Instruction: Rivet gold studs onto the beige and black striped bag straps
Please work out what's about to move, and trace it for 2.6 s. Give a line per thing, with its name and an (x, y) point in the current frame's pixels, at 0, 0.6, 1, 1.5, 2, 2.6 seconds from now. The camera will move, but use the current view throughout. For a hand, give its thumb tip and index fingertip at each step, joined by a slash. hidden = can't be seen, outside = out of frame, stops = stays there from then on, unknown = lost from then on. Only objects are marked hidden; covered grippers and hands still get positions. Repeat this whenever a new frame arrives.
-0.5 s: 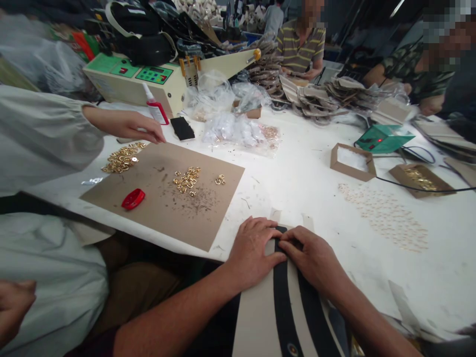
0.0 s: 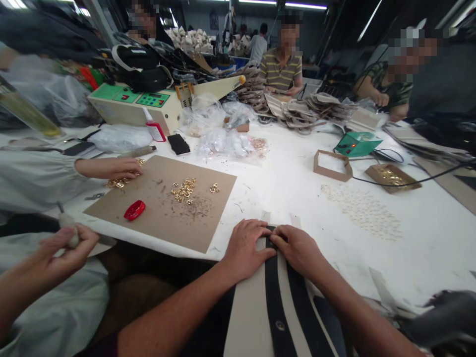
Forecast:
gray electric screwdriver: (439, 319) (458, 312) (405, 270) (323, 207) (314, 208) (305, 208)
right hand: (275, 235)/(274, 241) (422, 307)/(465, 317) unknown

